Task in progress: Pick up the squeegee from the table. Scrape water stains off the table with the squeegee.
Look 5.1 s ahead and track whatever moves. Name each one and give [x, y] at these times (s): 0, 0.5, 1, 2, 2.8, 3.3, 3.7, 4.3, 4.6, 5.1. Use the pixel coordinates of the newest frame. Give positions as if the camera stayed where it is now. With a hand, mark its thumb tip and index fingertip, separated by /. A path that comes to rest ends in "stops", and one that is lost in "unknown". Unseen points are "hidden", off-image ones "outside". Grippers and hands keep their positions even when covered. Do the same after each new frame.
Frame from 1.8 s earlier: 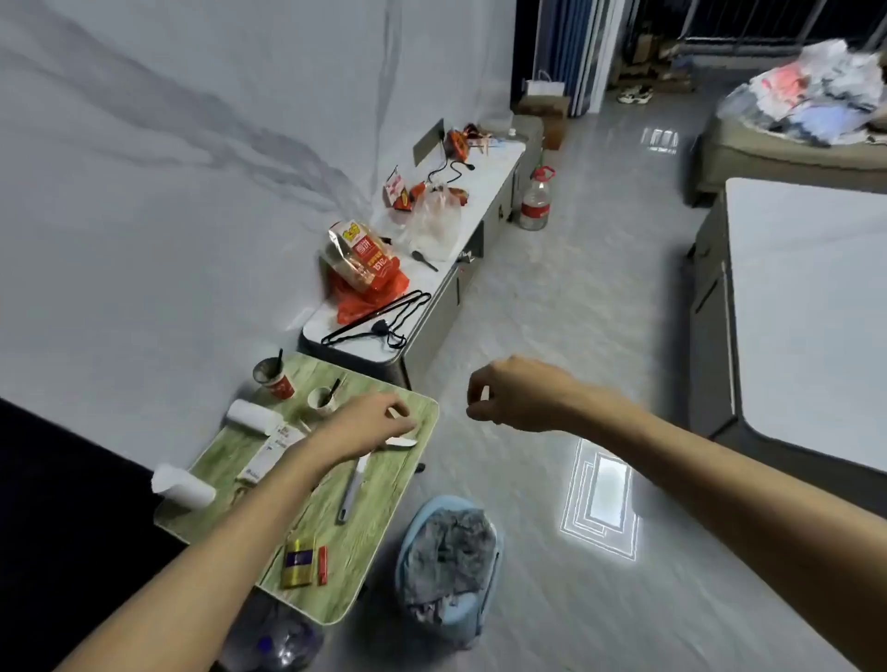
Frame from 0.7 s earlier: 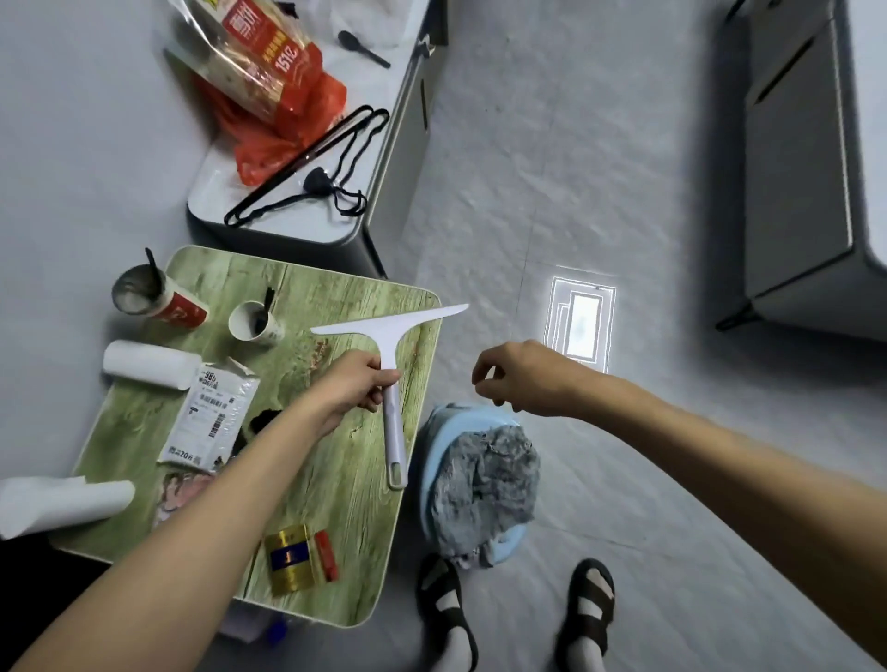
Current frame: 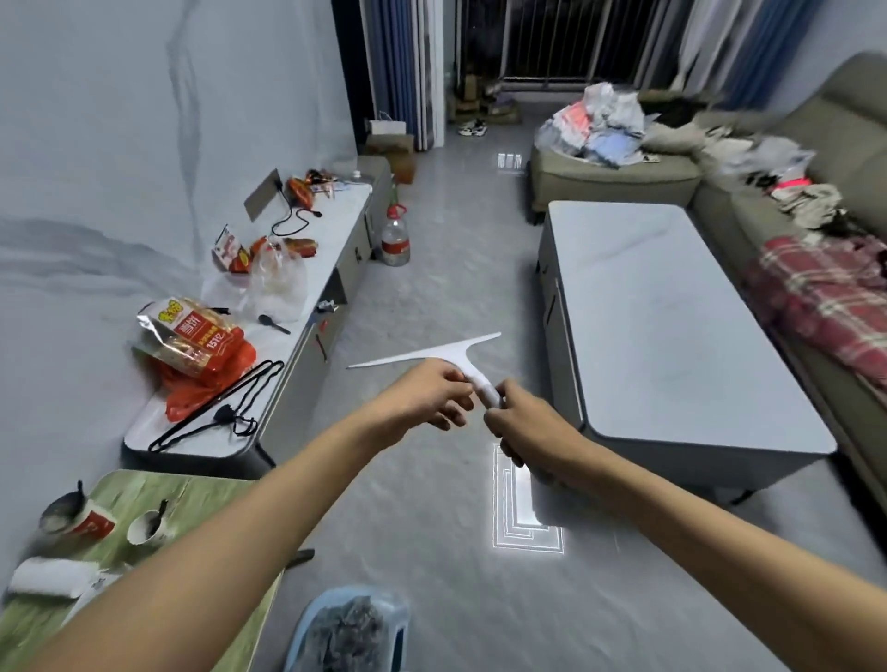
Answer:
white squeegee: [462, 363] [562, 252] [595, 187] [626, 136] [665, 190] [674, 195] [656, 210] [663, 214] [672, 198] [638, 203]
left hand: [468, 393]/[474, 398] [504, 268]/[518, 271] [562, 188]/[557, 192] [598, 125]/[595, 129] [614, 204]/[620, 200] [617, 212]/[626, 210] [617, 209]/[624, 211] [617, 209]/[622, 212] [616, 203]/[622, 204] [611, 197]/[613, 196]
right hand: [493, 420]/[490, 414] [584, 286]/[583, 295] [605, 206]/[605, 214] [626, 150]/[625, 155] [658, 192]/[666, 194] [667, 200]/[670, 202] [654, 205]/[660, 206] [652, 210]/[658, 212] [663, 197]/[673, 199] [635, 204]/[641, 204]

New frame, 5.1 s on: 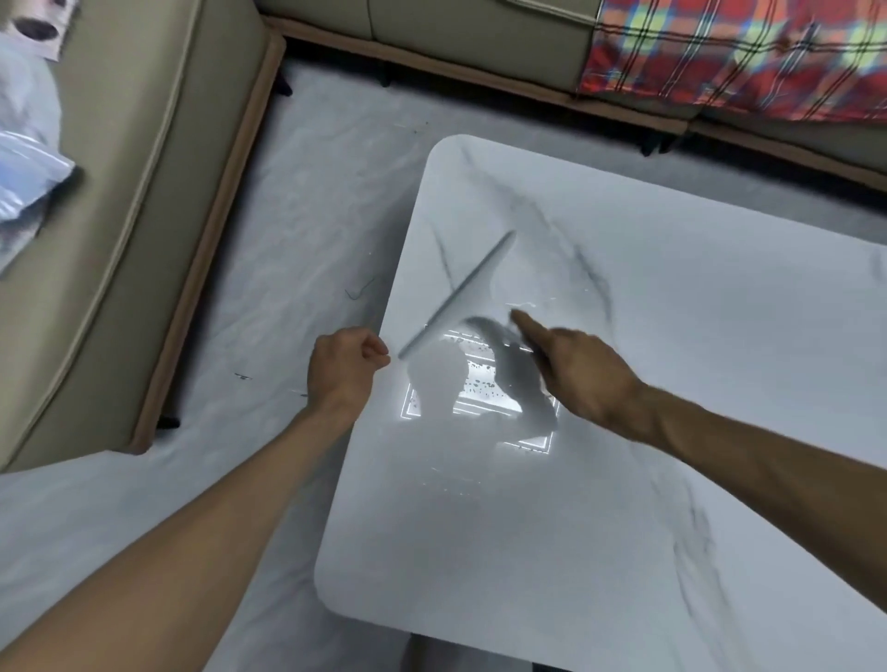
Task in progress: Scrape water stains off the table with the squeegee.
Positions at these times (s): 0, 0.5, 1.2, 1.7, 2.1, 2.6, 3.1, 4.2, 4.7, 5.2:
white squeegee: [482, 305] [428, 302] [604, 197] [679, 318] [694, 213] [754, 258] [692, 344] [635, 391] [394, 388] [411, 511]
left hand: [376, 360]/[384, 357] [333, 347]/[342, 338] [481, 363]/[464, 303] [495, 344]/[468, 300] [500, 342]/[473, 301] unknown
right hand: [545, 357]/[522, 315] [467, 323]/[445, 293] [633, 228]/[624, 204] [738, 354]/[711, 323] [714, 256]/[709, 233] [775, 290]/[764, 277] [724, 397]/[710, 366] [692, 410]/[663, 380] [437, 424]/[425, 390] [465, 532]/[429, 498]

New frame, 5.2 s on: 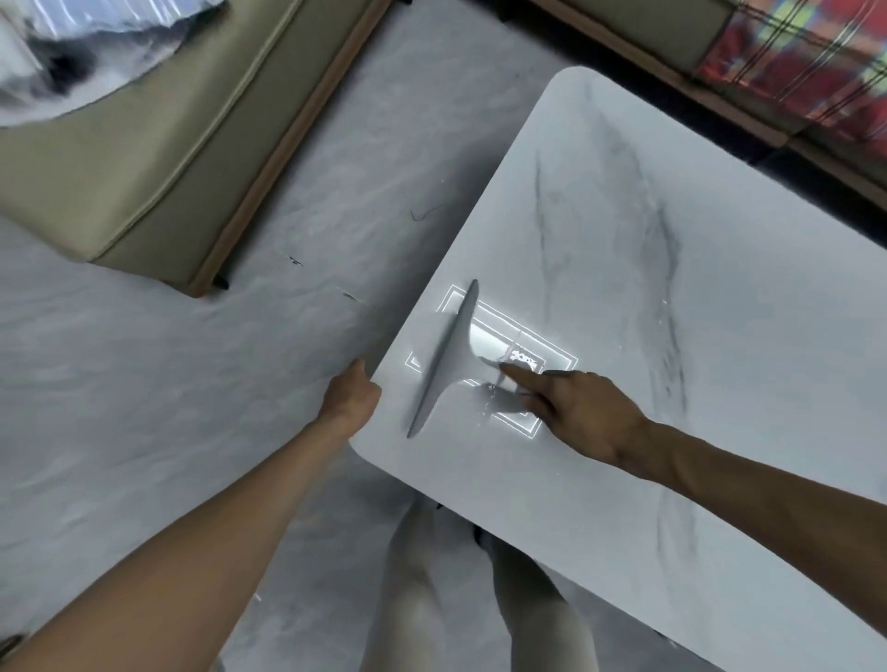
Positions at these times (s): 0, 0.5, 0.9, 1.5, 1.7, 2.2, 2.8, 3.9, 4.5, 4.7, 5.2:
white squeegee: [468, 366] [534, 410] [373, 460] [531, 463] [448, 489] [649, 488] [447, 465] [507, 318] [479, 325] [522, 303] [760, 312]
left hand: [362, 391]/[363, 379] [370, 418]/[369, 389] [345, 453]/[345, 429] [405, 438]/[404, 411] [410, 441]/[410, 428] [453, 449]/[449, 446] [400, 402]/[396, 414] [415, 317]/[419, 324] [439, 270]/[442, 272] [462, 278]/[461, 269] [604, 303]/[600, 257]
right hand: [512, 394]/[486, 360] [587, 423]/[558, 398] [418, 452]/[390, 438] [588, 474]/[561, 448] [489, 490]/[470, 472] [712, 499]/[680, 475] [498, 454]/[480, 440] [561, 326]/[542, 318] [527, 330]/[509, 321] [572, 309]/[553, 300] [842, 328]/[810, 320]

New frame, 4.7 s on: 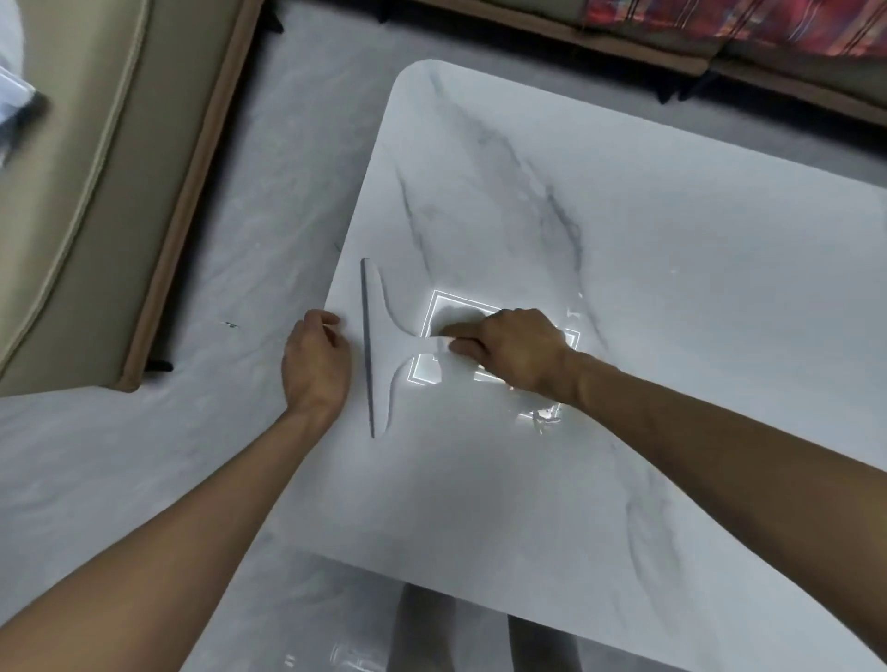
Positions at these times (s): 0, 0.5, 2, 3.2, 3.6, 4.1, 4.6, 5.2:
white squeegee: [398, 346] [665, 293] [752, 326] [674, 271] [578, 410] [520, 514] [553, 527] [455, 621]
left hand: [329, 335]/[330, 322] [504, 315]/[491, 264] [521, 315]/[512, 264] [453, 432]/[442, 396] [424, 495]/[412, 455] [383, 531]/[363, 485] [417, 544]/[403, 491] [399, 567]/[402, 539]
right hand: [453, 340]/[437, 333] [754, 295]/[725, 287] [795, 386]/[783, 345] [708, 316]/[695, 283] [624, 463]/[607, 424] [573, 549]/[559, 505] [620, 550]/[596, 519] [504, 623]/[494, 596]

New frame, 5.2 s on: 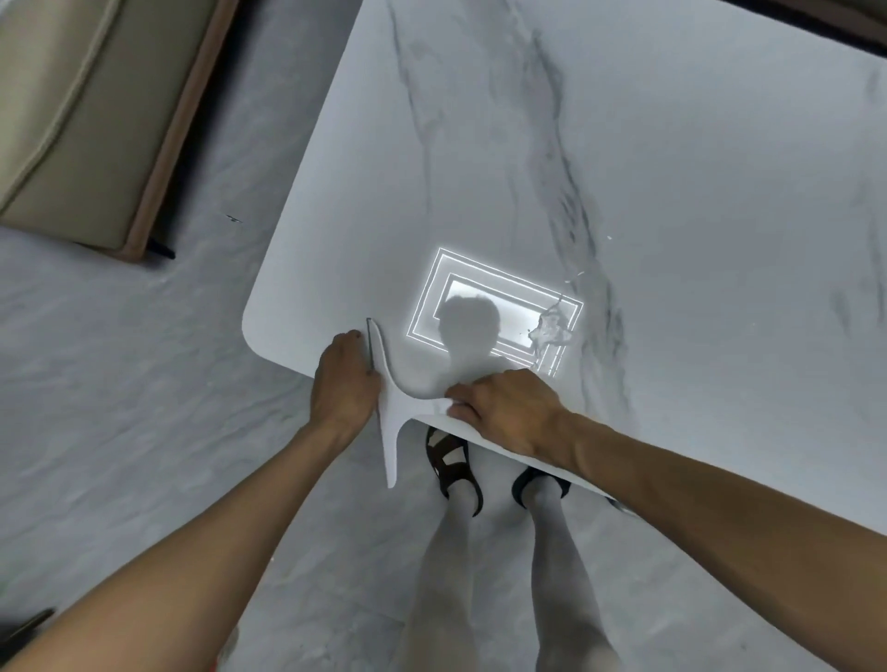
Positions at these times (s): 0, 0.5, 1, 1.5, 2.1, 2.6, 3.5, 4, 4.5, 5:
white squeegee: [406, 406] [628, 394] [529, 448] [769, 405] [604, 426] [735, 346] [736, 280] [652, 151] [850, 209] outside
left hand: [361, 369]/[367, 350] [450, 403]/[443, 351] [463, 409]/[466, 365] [544, 429]/[533, 394] [503, 419]/[502, 386] [524, 386]/[527, 395] [531, 312]/[522, 287] [551, 277]/[537, 249] [648, 260]/[614, 189] [650, 263]/[618, 185]
right hand: [450, 404]/[446, 397] [710, 400]/[685, 389] [588, 443]/[570, 432] [854, 405]/[817, 398] [663, 407]/[646, 395] [824, 341]/[786, 331] [825, 281]/[802, 286] [711, 150]/[693, 158] outside [768, 3]/outside

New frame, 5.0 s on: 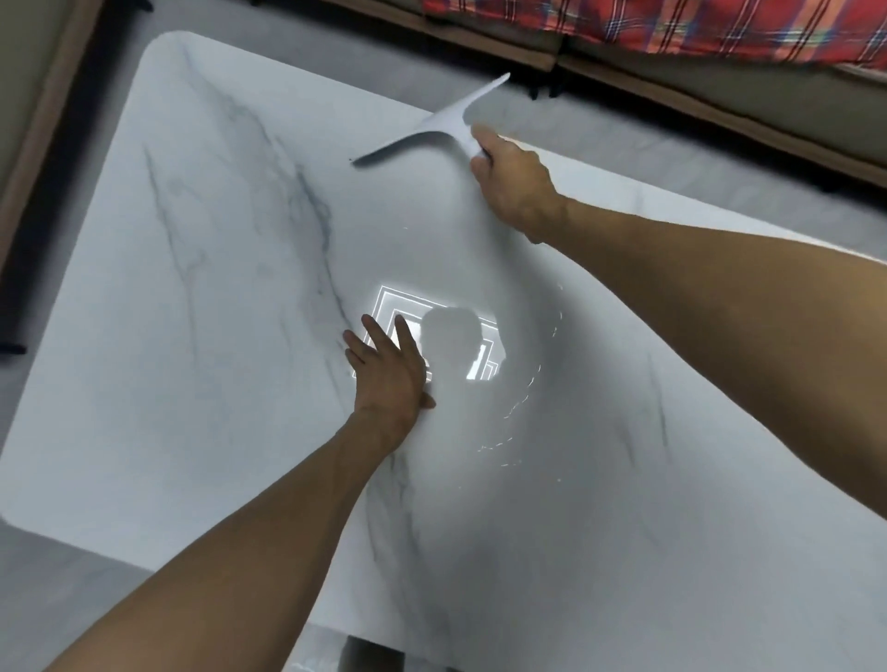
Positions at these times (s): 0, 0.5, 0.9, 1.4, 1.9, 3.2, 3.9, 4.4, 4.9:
white squeegee: [452, 123] [590, 288] [650, 190] [687, 338] [607, 269] [644, 386] [589, 541] [500, 424] [531, 596]
left hand: [434, 395]/[393, 318] [437, 392]/[393, 314] [436, 391]/[390, 316] [437, 392]/[390, 320] [404, 386]/[397, 366] [413, 416]/[397, 388] [346, 565]/[357, 529] [327, 580]/[337, 535] [349, 583]/[348, 583]
right hand: [486, 157]/[476, 128] [658, 331]/[638, 296] [675, 236]/[658, 233] [710, 400]/[701, 365] [626, 335]/[621, 300] [670, 453]/[667, 407] [619, 597]/[617, 544] [531, 479]/[523, 436] [590, 652]/[560, 596]

